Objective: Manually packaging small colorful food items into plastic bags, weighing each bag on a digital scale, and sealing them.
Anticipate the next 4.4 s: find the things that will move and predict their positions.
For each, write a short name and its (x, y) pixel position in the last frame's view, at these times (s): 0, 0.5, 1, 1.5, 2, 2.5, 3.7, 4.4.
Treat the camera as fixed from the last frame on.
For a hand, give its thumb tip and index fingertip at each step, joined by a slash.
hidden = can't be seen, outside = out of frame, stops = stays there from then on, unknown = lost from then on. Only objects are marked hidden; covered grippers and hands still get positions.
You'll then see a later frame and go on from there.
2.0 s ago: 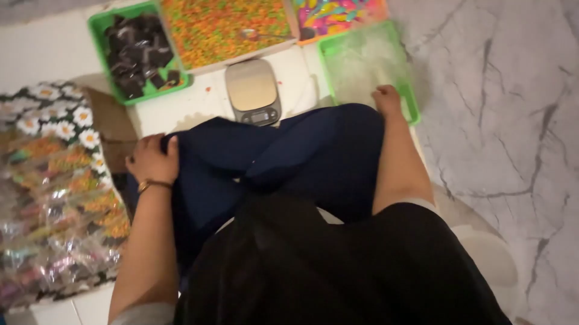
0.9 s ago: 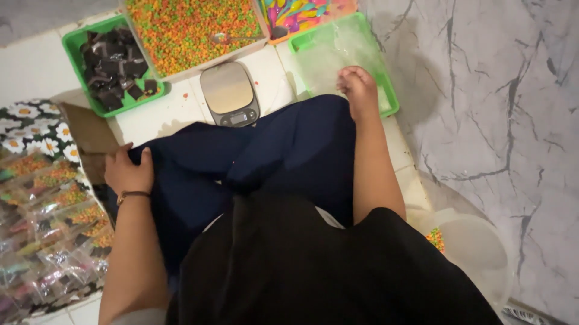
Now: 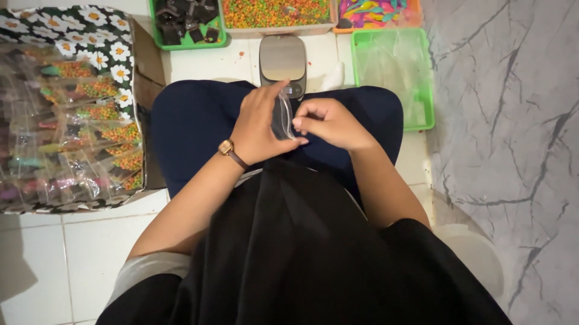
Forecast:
clear plastic zip bag: (275, 116) (257, 118) (254, 123) (253, 114) (275, 104) (286, 71) (247, 48) outside
left hand: (305, 143)/(288, 78) (298, 133)/(286, 78) (291, 139)/(294, 95) (289, 130)/(287, 89) (268, 121)/(268, 76) (300, 93)/(305, 56) (244, 42)/(235, 25) outside
right hand: (294, 124)/(295, 128) (290, 124)/(292, 132) (292, 139)/(294, 139) (286, 116)/(283, 109) (295, 113)/(297, 99) (299, 79)/(304, 74) outside outside

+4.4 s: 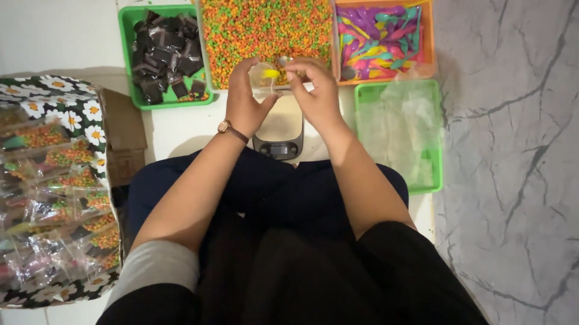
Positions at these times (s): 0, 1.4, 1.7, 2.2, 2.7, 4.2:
clear plastic zip bag: (265, 79) (192, 68) (208, 74) (243, 69) (252, 73) (253, 68)
small yellow plastic spoon: (271, 73) (198, 76) (211, 82) (234, 78) (255, 75) (254, 69)
metal spoon: (294, 62) (241, 89) (285, 73) (330, 61) (301, 64) (293, 81)
left hand: (276, 94)/(256, 60) (212, 73)/(175, 53) (228, 82)/(193, 59) (261, 78)/(235, 53) (271, 80)/(246, 58) (270, 75)/(246, 53)
right hand: (289, 78)/(286, 68) (262, 104)/(251, 88) (301, 86)/(293, 71) (347, 72)/(337, 63) (332, 71)/(323, 64) (324, 77)/(313, 77)

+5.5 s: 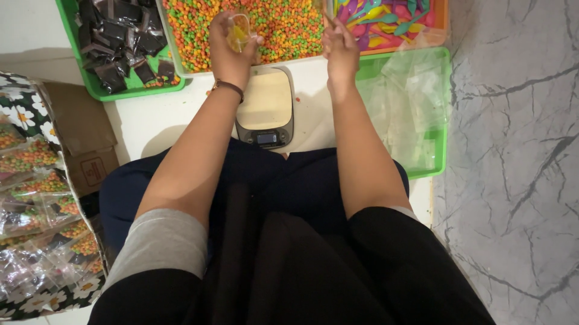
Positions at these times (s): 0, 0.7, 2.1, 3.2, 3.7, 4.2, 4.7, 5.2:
clear plastic zip bag: (238, 33) (240, 37) (238, 28) (250, 26) (242, 32) (241, 34) (245, 28) (246, 19)
small yellow plastic spoon: (238, 32) (239, 36) (236, 30) (248, 24) (241, 30) (240, 31) (244, 26) hidden
metal spoon: (325, 12) (286, 22) (291, 52) (292, 12) (299, 33) (280, 43) (285, 15) (299, 13)
left hand: (258, 40)/(231, 13) (262, 44)/(230, 16) (256, 38)/(223, 9) (267, 40)/(239, 2) (258, 41)/(230, 12) (259, 42)/(228, 13) (263, 37)/(233, 9) (257, 25)/(230, 2)
right hand: (335, 32)/(334, 18) (322, 33)/(310, 24) (316, 50)/(307, 44) (323, 22)/(317, 12) (320, 43)/(314, 34) (307, 47)/(298, 40) (319, 26)/(311, 16) (326, 25)/(319, 15)

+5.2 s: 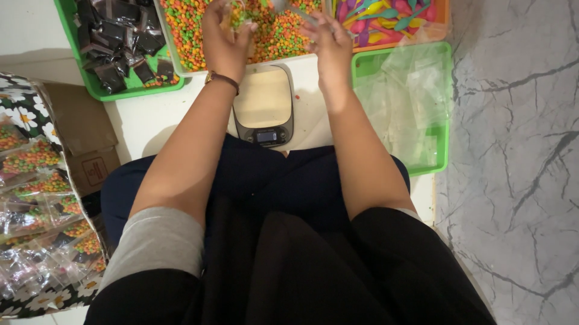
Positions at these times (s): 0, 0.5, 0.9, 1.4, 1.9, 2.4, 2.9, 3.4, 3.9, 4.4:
clear plastic zip bag: (239, 20) (229, 22) (224, 26) (255, 53) (257, 80) (270, 93) (265, 95) stops
small yellow plastic spoon: hidden hidden hidden hidden (266, 67) (283, 84) (277, 84) stops
metal spoon: (295, 11) (303, 36) (301, 36) (299, 41) stops
left hand: (251, 24)/(224, 2) (251, 31)/(218, 2) (243, 33)/(211, 2) (274, 60)/(247, 19) (267, 93)/(220, 40) (201, 124)/(185, 109) (222, 144)/(212, 130) stops
right hand: (322, 23)/(315, 13) (320, 51)/(322, 45) (316, 55)/(316, 50) (263, 66)/(269, 67) (281, 70)/(283, 63) (297, 83)/(300, 82) (318, 73)/(314, 74) (317, 71)/(312, 74) (303, 79)/(302, 79) (301, 80)/(301, 80)

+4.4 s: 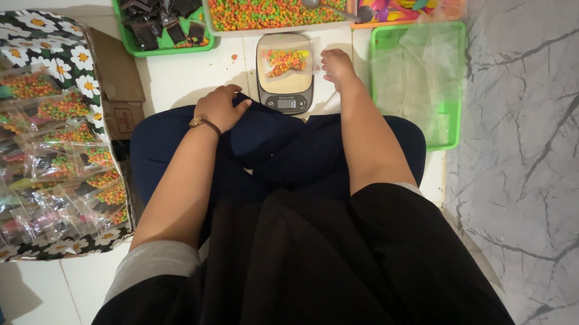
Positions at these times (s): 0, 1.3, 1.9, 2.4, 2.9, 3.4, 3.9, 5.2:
clear plastic zip bag: (289, 61) (273, 34) (259, 30) (255, 41) (273, 45) (283, 55) (287, 65) (289, 61)
small yellow plastic spoon: (300, 54) (273, 29) (260, 22) (253, 28) (271, 41) (293, 48) (300, 59) (299, 54)
left hand: (246, 104)/(238, 91) (283, 39)/(270, 1) (268, 26)/(259, 11) (264, 31)/(247, 13) (287, 45)/(265, 18) (279, 68)/(254, 26) (227, 90)/(222, 75) (250, 106)/(248, 92)
right hand: (324, 52)/(323, 53) (316, 23)/(316, 21) (331, 10)/(326, 12) (330, 12)/(324, 11) (304, 32)/(302, 17) (309, 43)/(308, 41) (325, 47)/(323, 50) (310, 57)/(311, 57)

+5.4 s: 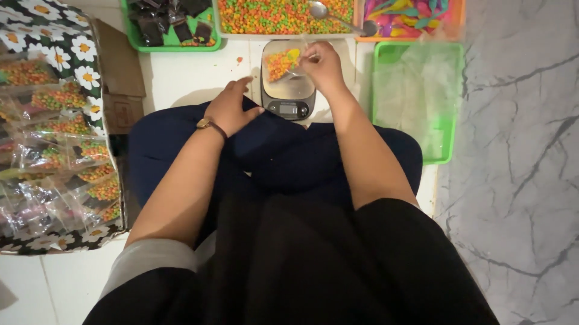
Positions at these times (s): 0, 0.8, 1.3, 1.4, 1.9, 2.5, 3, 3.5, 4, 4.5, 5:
clear plastic zip bag: (284, 61) (231, 64) (230, 59) (228, 57) (234, 59) (257, 89) (277, 198) (272, 242) (269, 250) (271, 258) (270, 258)
small yellow plastic spoon: (292, 55) (227, 62) (227, 57) (225, 56) (230, 57) (257, 86) (286, 193) (284, 237) (280, 248) (279, 255) (280, 260)
dark chocolate sachet: hidden hidden hidden hidden outside (267, 79) (297, 203) (296, 255) (284, 281) (285, 271) (279, 274)
left hand: (257, 112)/(250, 78) (251, 70)/(214, 30) (245, 63)/(213, 29) (243, 60)/(212, 28) (247, 61)/(217, 31) (281, 104)/(259, 60) (279, 212)/(311, 178) (258, 266)/(318, 240) (256, 253)/(310, 236) (265, 261)/(314, 247) (258, 273)/(322, 240)
right hand: (302, 62)/(304, 61) (232, 15)/(225, 9) (189, 24)/outside (187, 22)/outside outside (274, 72)/(268, 72) (308, 189)/(302, 198) (305, 237)/(301, 250) (298, 263)/(288, 283) (308, 278)/(282, 283) (314, 284)/(296, 278)

